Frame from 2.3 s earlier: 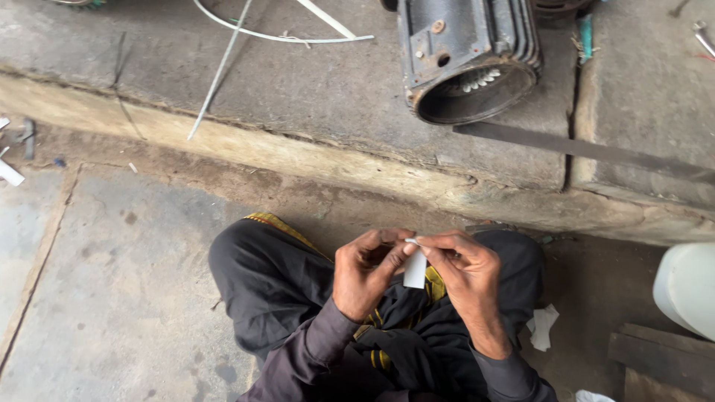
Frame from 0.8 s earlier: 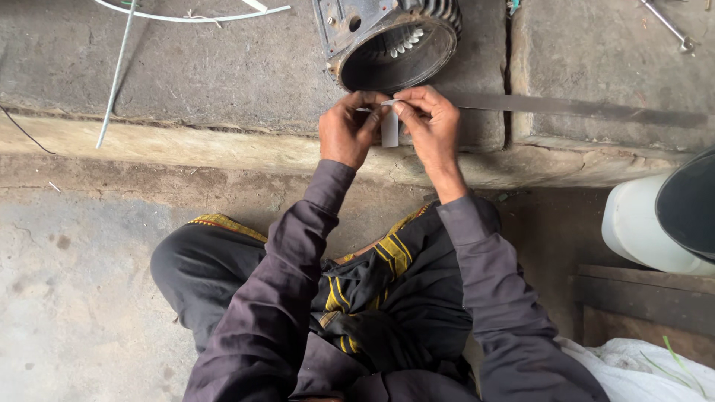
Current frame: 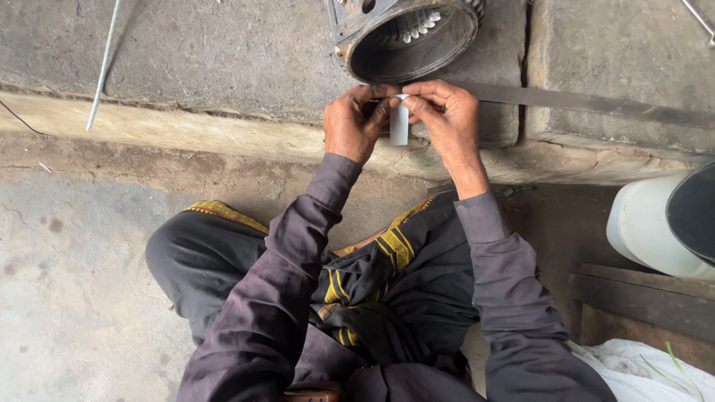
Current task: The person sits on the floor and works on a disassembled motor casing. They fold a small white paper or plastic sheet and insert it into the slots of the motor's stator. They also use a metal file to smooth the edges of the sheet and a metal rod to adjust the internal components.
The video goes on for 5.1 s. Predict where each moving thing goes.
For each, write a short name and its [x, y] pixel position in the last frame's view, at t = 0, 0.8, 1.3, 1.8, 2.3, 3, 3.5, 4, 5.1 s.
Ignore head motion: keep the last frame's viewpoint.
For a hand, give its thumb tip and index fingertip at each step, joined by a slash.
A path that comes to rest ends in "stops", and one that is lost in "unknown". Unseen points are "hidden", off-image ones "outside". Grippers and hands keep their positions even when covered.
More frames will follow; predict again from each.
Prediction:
right hand: [406, 98]/[406, 90] [405, 95]/[407, 88] [404, 92]/[406, 86] [405, 92]/[406, 87] [405, 94]/[406, 90] [404, 97]/[404, 94] [408, 95]/[406, 93] [408, 95]/[403, 93] [426, 105]/[417, 95]

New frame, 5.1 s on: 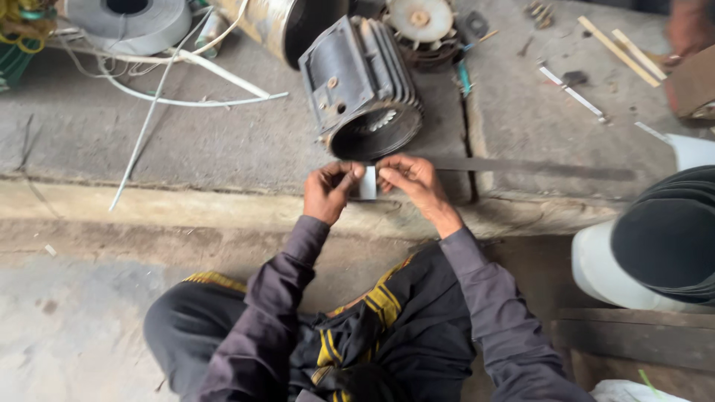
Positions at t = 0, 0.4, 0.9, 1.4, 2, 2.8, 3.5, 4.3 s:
small white insulation paper strip: [368, 183] [386, 163] [373, 173] [374, 178] stops
left hand: [357, 173]/[358, 170] [368, 188]/[368, 182] [370, 167]/[359, 154] [375, 186]/[355, 163] [376, 165]/[370, 163] stops
right hand: [384, 174]/[377, 168] [394, 159]/[390, 156] [376, 163]/[375, 150] [379, 177]/[377, 169] [383, 168]/[381, 161] stops

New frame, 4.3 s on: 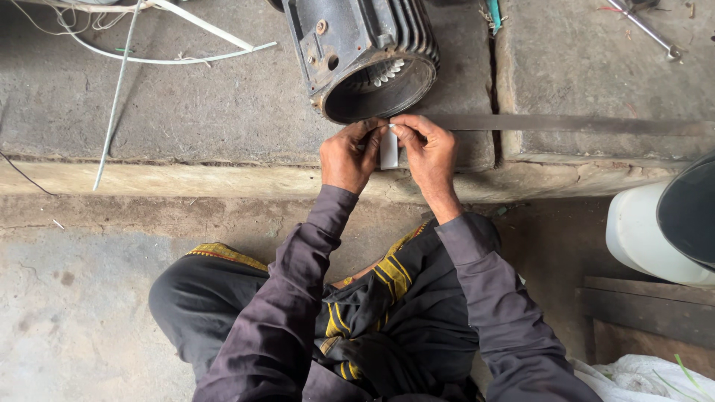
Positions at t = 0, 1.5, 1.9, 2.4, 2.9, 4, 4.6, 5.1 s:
small white insulation paper strip: [389, 146] [382, 147] [377, 147] [383, 156] [359, 260] [370, 233] [375, 237] [376, 238]
left hand: [382, 130]/[380, 121] [389, 125]/[385, 118] [387, 130]/[384, 122] [382, 155]/[375, 129] [354, 240]/[353, 238] [352, 221]/[353, 203] [353, 220]/[359, 205] [362, 230]/[364, 215]
right hand: [393, 126]/[394, 118] [394, 129]/[391, 123] [389, 132]/[388, 121] [394, 163]/[393, 154] [364, 248]/[361, 241] [372, 212]/[376, 204] [375, 225]/[377, 210] [378, 219]/[377, 207]

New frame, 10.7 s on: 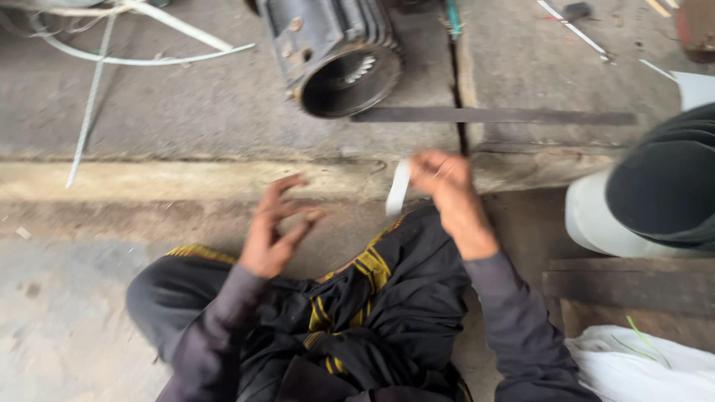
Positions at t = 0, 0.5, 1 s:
small white insulation paper strip: [398, 188] [442, 98] [442, 98]
left hand: [315, 225]/[324, 212] [295, 251]/[271, 214] [279, 243]/[263, 218]
right hand: [411, 165]/[406, 163] [500, 148]/[542, 117] [498, 268]/[508, 261]

